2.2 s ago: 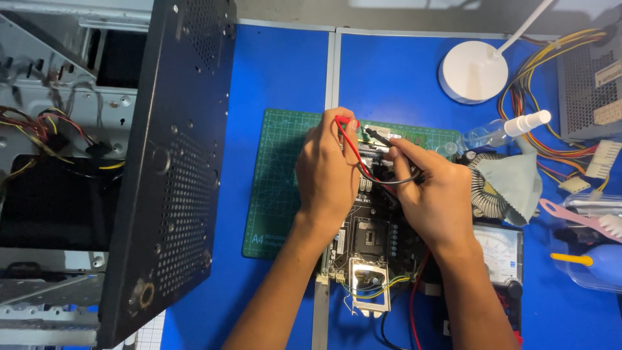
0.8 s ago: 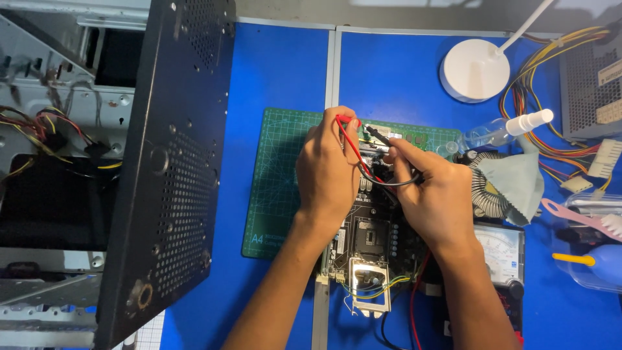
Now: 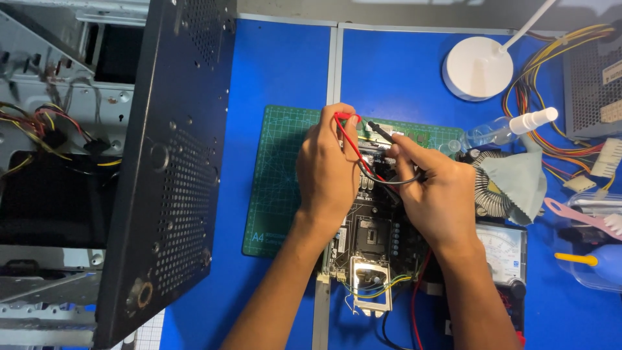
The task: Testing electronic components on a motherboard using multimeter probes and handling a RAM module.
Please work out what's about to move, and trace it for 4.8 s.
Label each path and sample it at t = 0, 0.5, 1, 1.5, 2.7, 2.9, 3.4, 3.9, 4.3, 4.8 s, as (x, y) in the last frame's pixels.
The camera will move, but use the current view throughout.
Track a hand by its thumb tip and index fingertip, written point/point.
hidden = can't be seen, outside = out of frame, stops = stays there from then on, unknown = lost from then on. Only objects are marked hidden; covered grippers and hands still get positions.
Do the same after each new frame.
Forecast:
red multimeter probe: (344, 116) (344, 116) (343, 117) (339, 115) (337, 117) (336, 117) (333, 115) stops
black multimeter probe: (385, 135) (383, 137) (382, 135) (379, 134) (374, 136) (373, 136) (380, 135) (375, 135) stops
left hand: (353, 118)/(351, 115) (352, 119)/(351, 115) (353, 120)/(351, 115) (346, 117)/(347, 115) (342, 119)/(344, 117) (342, 121)/(344, 120) (340, 117)/(340, 114) (338, 119)/(340, 115) (340, 119)/(340, 116) (335, 117)/(337, 114)
right hand: (397, 150)/(392, 135) (394, 152)/(391, 137) (392, 153)/(389, 136) (390, 153)/(385, 134) (387, 158)/(383, 136) (387, 159)/(383, 137) (391, 155)/(386, 133) (388, 160)/(379, 135) stops

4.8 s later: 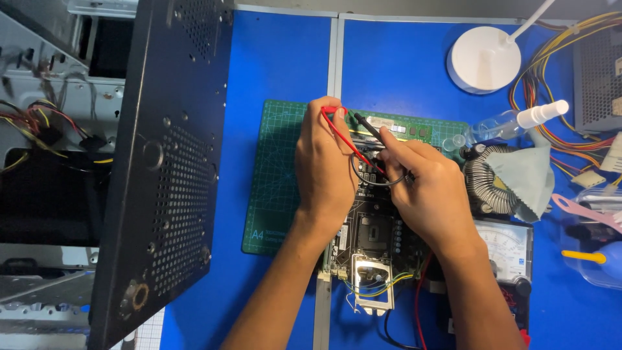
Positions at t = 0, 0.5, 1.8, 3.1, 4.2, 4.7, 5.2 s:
red multimeter probe: (330, 110) (330, 109) (327, 110) (326, 111) (371, 118) (381, 123) (380, 123)
black multimeter probe: (372, 129) (369, 131) (368, 131) (367, 132) (419, 124) (422, 130) (420, 132)
left hand: (335, 111)/(337, 109) (335, 112)/(337, 110) (333, 111)/(335, 110) (332, 110)/(333, 109) (380, 121)/(377, 114) (385, 129)/(385, 120) (384, 127)/(384, 124)
right hand: (388, 155)/(379, 131) (386, 159)/(377, 135) (387, 159)/(375, 135) (385, 160)/(375, 135) (441, 138)/(434, 124) (444, 140)/(435, 129) (439, 140)/(430, 131)

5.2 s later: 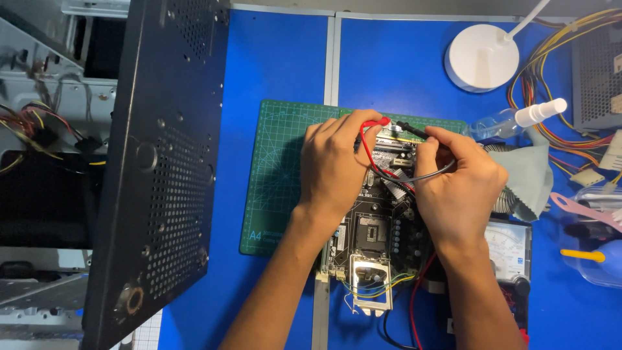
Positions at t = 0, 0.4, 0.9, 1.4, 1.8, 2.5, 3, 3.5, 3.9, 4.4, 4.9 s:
right hand: (435, 139)/(426, 130) (433, 140)/(423, 131) (433, 141)/(423, 132) (441, 139)/(433, 129) (439, 140)/(429, 131) (437, 140)/(427, 132) (443, 139)/(434, 131) stops

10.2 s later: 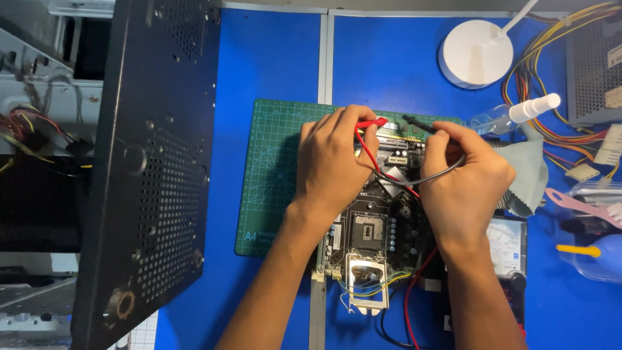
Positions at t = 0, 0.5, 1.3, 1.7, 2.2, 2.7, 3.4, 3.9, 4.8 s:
red multimeter probe: (371, 123) (382, 127) (382, 127) (382, 126) (383, 127) (383, 127) (385, 127) (385, 127) (380, 123)
black multimeter probe: (423, 125) (437, 126) (424, 138) (423, 138) (421, 137) (421, 137) (426, 136) (424, 136) (419, 137)
left hand: (370, 128)/(372, 124) (379, 135)/(384, 127) (381, 131)/(383, 126) (381, 131)/(384, 126) (380, 131)/(384, 126) (382, 131)/(384, 125) (385, 133)/(387, 122) (383, 134)/(386, 123) (384, 128)/(379, 126)
right hand: (446, 134)/(433, 126) (454, 137)/(446, 126) (443, 152)/(434, 139) (441, 150)/(432, 139) (439, 149)/(430, 140) (439, 150)/(431, 139) (441, 148)/(434, 137) (440, 148)/(431, 137) (439, 151)/(429, 142)

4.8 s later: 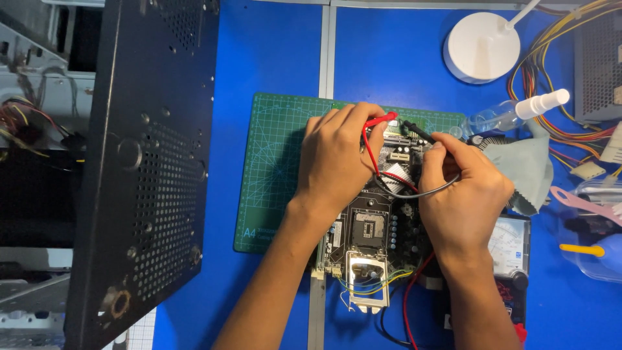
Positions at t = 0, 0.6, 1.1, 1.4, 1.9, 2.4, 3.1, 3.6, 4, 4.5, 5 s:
red multimeter probe: (381, 119) (368, 114) (365, 113) (375, 116) (391, 125) stops
left hand: (385, 124)/(380, 122) (370, 121)/(367, 117) (367, 120)/(362, 116) (378, 121)/(376, 117) (394, 129)/(392, 122) (392, 129)/(389, 126) (390, 128)/(387, 127) (395, 129)/(392, 125) stops
right hand: (441, 147)/(431, 138) (443, 146)/(434, 135) (447, 147)/(438, 136) (448, 147)/(439, 136) (451, 145)/(443, 134) (449, 146)/(441, 135) (448, 146)/(438, 135) (452, 145)/(442, 134) stops

